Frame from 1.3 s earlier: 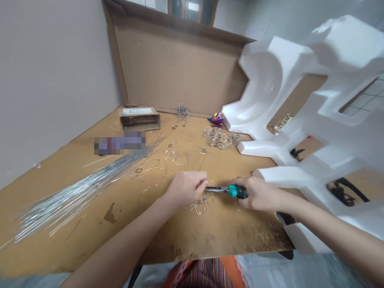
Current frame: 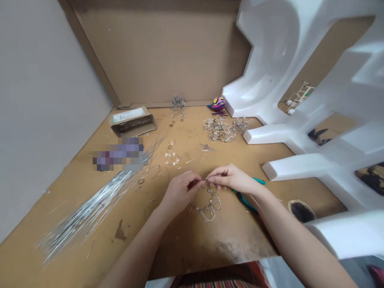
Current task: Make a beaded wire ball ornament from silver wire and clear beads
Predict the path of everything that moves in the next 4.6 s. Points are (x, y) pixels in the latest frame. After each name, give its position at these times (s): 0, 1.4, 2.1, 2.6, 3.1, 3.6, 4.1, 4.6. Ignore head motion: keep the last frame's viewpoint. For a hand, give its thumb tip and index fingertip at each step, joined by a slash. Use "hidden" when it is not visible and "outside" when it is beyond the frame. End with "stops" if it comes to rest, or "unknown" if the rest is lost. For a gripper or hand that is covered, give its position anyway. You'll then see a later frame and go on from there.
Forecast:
beaded silver wire ornament: (206, 201) (208, 205) (210, 209) (211, 209) (211, 209) (209, 202) stops
left hand: (203, 181)/(202, 185) (200, 188)/(202, 190) (202, 193)/(203, 193) (201, 194)/(203, 194) (201, 188)/(203, 191) stops
right hand: (208, 180)/(207, 184) (215, 188)/(217, 189) (213, 190)/(213, 189) (213, 190)/(213, 189) (213, 189)/(214, 189) (215, 188)/(212, 187) (214, 189)/(214, 195) (214, 187)/(214, 196)

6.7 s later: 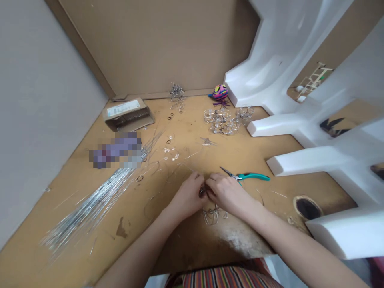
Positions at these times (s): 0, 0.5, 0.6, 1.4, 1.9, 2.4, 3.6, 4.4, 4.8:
beaded silver wire ornament: (213, 211) (215, 208) (215, 208) (215, 207) (216, 209) (218, 206) (214, 183) (218, 184) (218, 184)
left hand: (203, 193)/(205, 191) (205, 192)/(207, 191) (205, 192)/(206, 192) (203, 194)/(204, 194) (205, 195)/(206, 195) (206, 193)/(209, 190) (203, 177)/(207, 176) (205, 183)/(211, 181) (205, 183)/(211, 180)
right hand: (210, 189)/(210, 191) (215, 186)/(214, 188) (216, 187)/(216, 189) (217, 186)/(214, 190) (215, 188)/(214, 192) (213, 185)/(214, 189) (219, 172)/(217, 175) (215, 174)/(216, 173) (216, 175)/(217, 174)

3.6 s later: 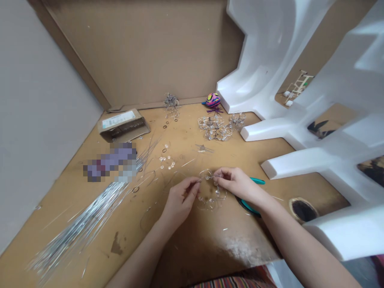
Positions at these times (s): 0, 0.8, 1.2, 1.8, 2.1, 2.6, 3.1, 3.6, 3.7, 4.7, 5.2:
teal-handled needle-nose pliers: (251, 187) (251, 187) (251, 187) (251, 187) (251, 187) (251, 187) (251, 187) (251, 187) (251, 187) (235, 190) (248, 171)
beaded silver wire ornament: (210, 190) (214, 191) (214, 192) (216, 196) (216, 196) (215, 200) (215, 202) (209, 198) (209, 198) (205, 211) (205, 212)
left hand: (198, 186)/(203, 184) (201, 191)/(207, 189) (201, 191)/(207, 188) (205, 192)/(209, 190) (204, 191)/(208, 185) (202, 193)/(206, 193) (199, 195)/(204, 195) (200, 188)/(203, 190) (199, 188)/(204, 190) (198, 188)/(203, 192) (199, 190)/(203, 196)
right hand: (215, 179)/(214, 182) (211, 182)/(212, 180) (211, 182)/(212, 181) (211, 186)/(211, 187) (211, 186)/(211, 186) (212, 190)/(205, 184) (208, 191)/(206, 184) (208, 190)/(209, 192) (207, 190)/(208, 192) (250, 205)/(242, 179) (264, 189)/(248, 174)

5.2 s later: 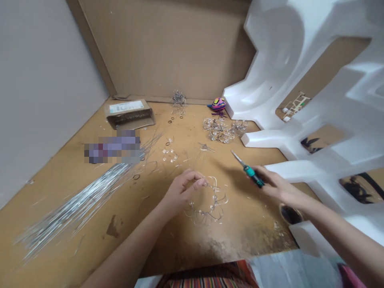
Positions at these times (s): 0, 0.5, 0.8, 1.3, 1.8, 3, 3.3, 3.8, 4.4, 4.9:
teal-handled needle-nose pliers: (249, 170) (242, 187) (241, 188) (243, 190) (246, 183) (245, 188) (246, 191) (248, 186) (239, 197) (240, 184)
beaded silver wire ornament: (207, 202) (205, 203) (206, 205) (208, 206) (207, 188) (204, 191) (206, 192) (205, 193) (205, 192) (211, 200)
left hand: (204, 181)/(206, 188) (205, 185)/(208, 190) (207, 189)/(211, 193) (208, 190)/(212, 193) (204, 183)/(207, 173) (198, 176)/(198, 176) (201, 178)/(199, 179) (199, 176)/(195, 182) (202, 178)/(198, 183) (204, 180)/(199, 184)
right hand: (259, 188)/(247, 175) (261, 191)/(247, 180) (265, 190)/(248, 183) (266, 193)/(253, 187) (265, 191)/(256, 186) (265, 197)/(255, 190) (266, 200)/(254, 191) (267, 195)/(255, 183) (255, 197)/(246, 186) (257, 184)/(246, 174)

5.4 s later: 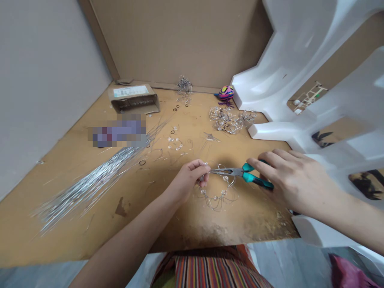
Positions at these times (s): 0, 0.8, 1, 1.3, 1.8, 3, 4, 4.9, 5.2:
teal-handled needle-nose pliers: (245, 174) (247, 177) (245, 175) (255, 158) (230, 167) (259, 154) stops
beaded silver wire ornament: (217, 188) (220, 187) (217, 185) (216, 185) (216, 181) (220, 175) stops
right hand: (272, 173)/(252, 165) (266, 180)/(255, 173) (268, 178)/(254, 170) (260, 169)/(261, 161) (231, 175)/(231, 161) (215, 190)/(219, 157) (216, 190)/(215, 162) (217, 192)/(216, 159) (217, 192)/(217, 158)

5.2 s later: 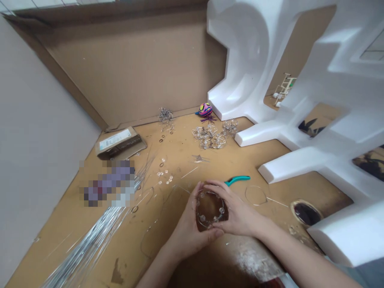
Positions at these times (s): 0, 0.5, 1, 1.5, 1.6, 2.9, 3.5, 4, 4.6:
beaded silver wire ornament: (211, 208) (211, 208) (211, 209) (215, 207) (215, 207) (212, 213) (211, 212) (214, 220) (217, 220)
left hand: (219, 230)/(199, 184) (220, 230)/(200, 184) (204, 219)/(200, 183) (193, 198)/(200, 187) (196, 200)/(200, 187) (215, 228)/(200, 186) (213, 226)/(200, 186) (224, 240)/(214, 193) (228, 239)/(205, 188)
right hand: (213, 226)/(204, 187) (212, 226)/(204, 188) (213, 228)/(206, 190) (213, 228)/(210, 189) (213, 228)/(211, 190) (228, 232)/(207, 194) (222, 238)/(207, 191) (208, 246)/(201, 192) (213, 217)/(211, 203)

